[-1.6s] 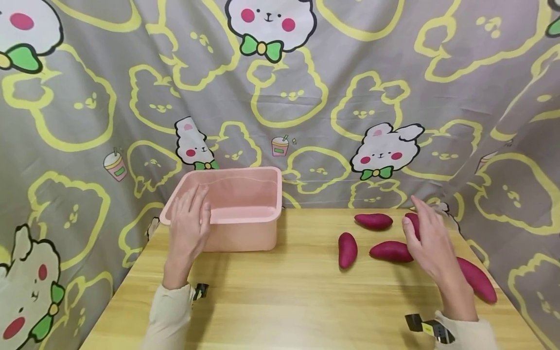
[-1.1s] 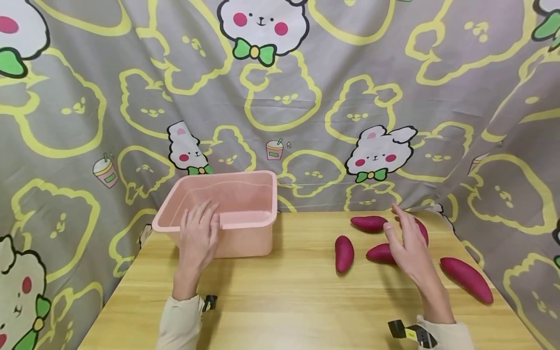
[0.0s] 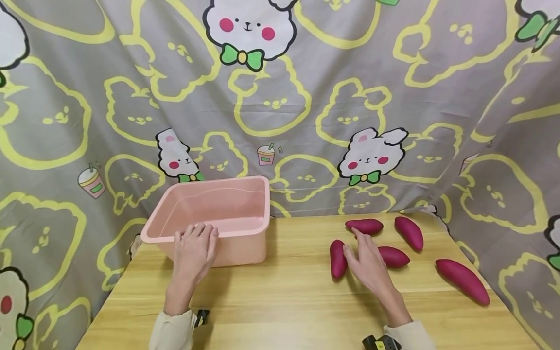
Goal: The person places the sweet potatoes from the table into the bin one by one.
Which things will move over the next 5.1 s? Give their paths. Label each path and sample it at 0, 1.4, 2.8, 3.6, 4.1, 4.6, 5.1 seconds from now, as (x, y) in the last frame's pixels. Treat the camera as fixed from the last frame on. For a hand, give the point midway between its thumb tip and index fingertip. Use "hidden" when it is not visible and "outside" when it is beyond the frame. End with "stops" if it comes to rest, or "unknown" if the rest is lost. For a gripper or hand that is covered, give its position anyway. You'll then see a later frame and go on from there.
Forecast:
short purple sweet potato: (338, 260) (336, 256) (338, 248) (334, 237) (325, 228) (318, 219) (311, 210)
right hand: (350, 237) (339, 252) (342, 243) (337, 233) (329, 225) (321, 216) (314, 206)

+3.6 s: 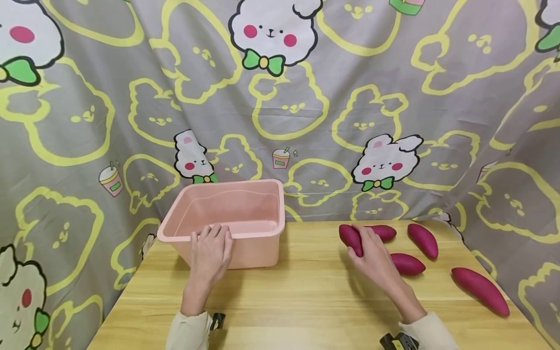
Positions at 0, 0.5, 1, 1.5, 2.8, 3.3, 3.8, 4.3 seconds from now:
short purple sweet potato: (352, 240) (344, 231) (338, 221) (332, 212) (301, 203) (290, 202) (275, 203) (265, 205)
right hand: (353, 237) (345, 228) (338, 219) (332, 209) (301, 201) (289, 199) (275, 201) (264, 205)

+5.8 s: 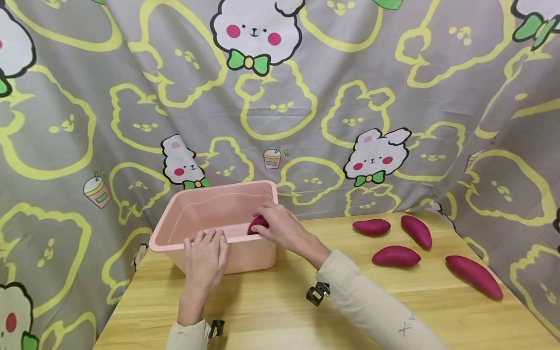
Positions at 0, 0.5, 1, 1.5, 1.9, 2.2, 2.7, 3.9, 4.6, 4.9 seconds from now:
right hand: (251, 223) (251, 224) (261, 223) (283, 227) (299, 229) (310, 231) (326, 231) (353, 229) (368, 230) (374, 234)

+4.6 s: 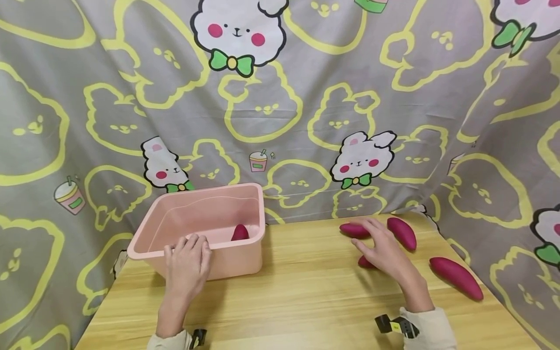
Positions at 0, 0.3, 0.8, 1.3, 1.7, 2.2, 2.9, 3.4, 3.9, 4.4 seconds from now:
tapered purple sweet potato: (380, 261) (380, 261) (380, 261) (380, 261) (380, 259) (380, 258) (381, 257) (379, 252) (377, 247) (375, 242)
right hand: (353, 233) (359, 238) (365, 243) (370, 250) (371, 259) (377, 260) (380, 260) (378, 254) (375, 248) (373, 241)

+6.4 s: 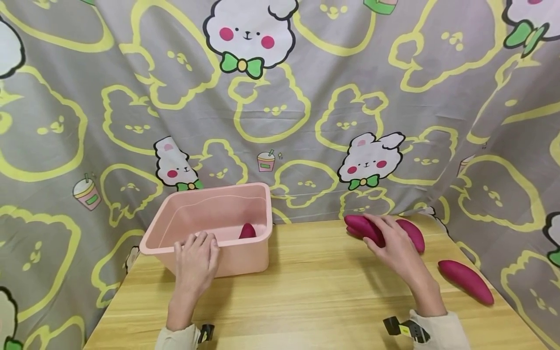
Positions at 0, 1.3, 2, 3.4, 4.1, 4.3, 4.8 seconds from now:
tapered purple sweet potato: (367, 230) (346, 224) (335, 219) (314, 215) (297, 214) (294, 213) (285, 213)
right hand: (366, 229) (346, 223) (334, 219) (312, 216) (296, 215) (295, 214) (284, 214)

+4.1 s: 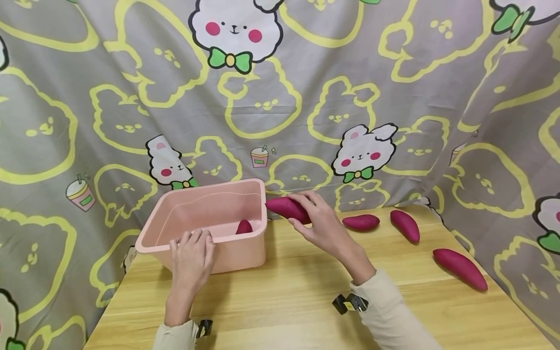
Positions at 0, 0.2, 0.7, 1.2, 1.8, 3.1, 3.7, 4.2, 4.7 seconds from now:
tapered purple sweet potato: (290, 209) (287, 208) (277, 208) (260, 211) (244, 214) hidden hidden hidden hidden
right hand: (289, 210) (287, 209) (277, 209) (261, 211) (244, 214) (239, 225) (258, 228) (285, 231) (309, 227)

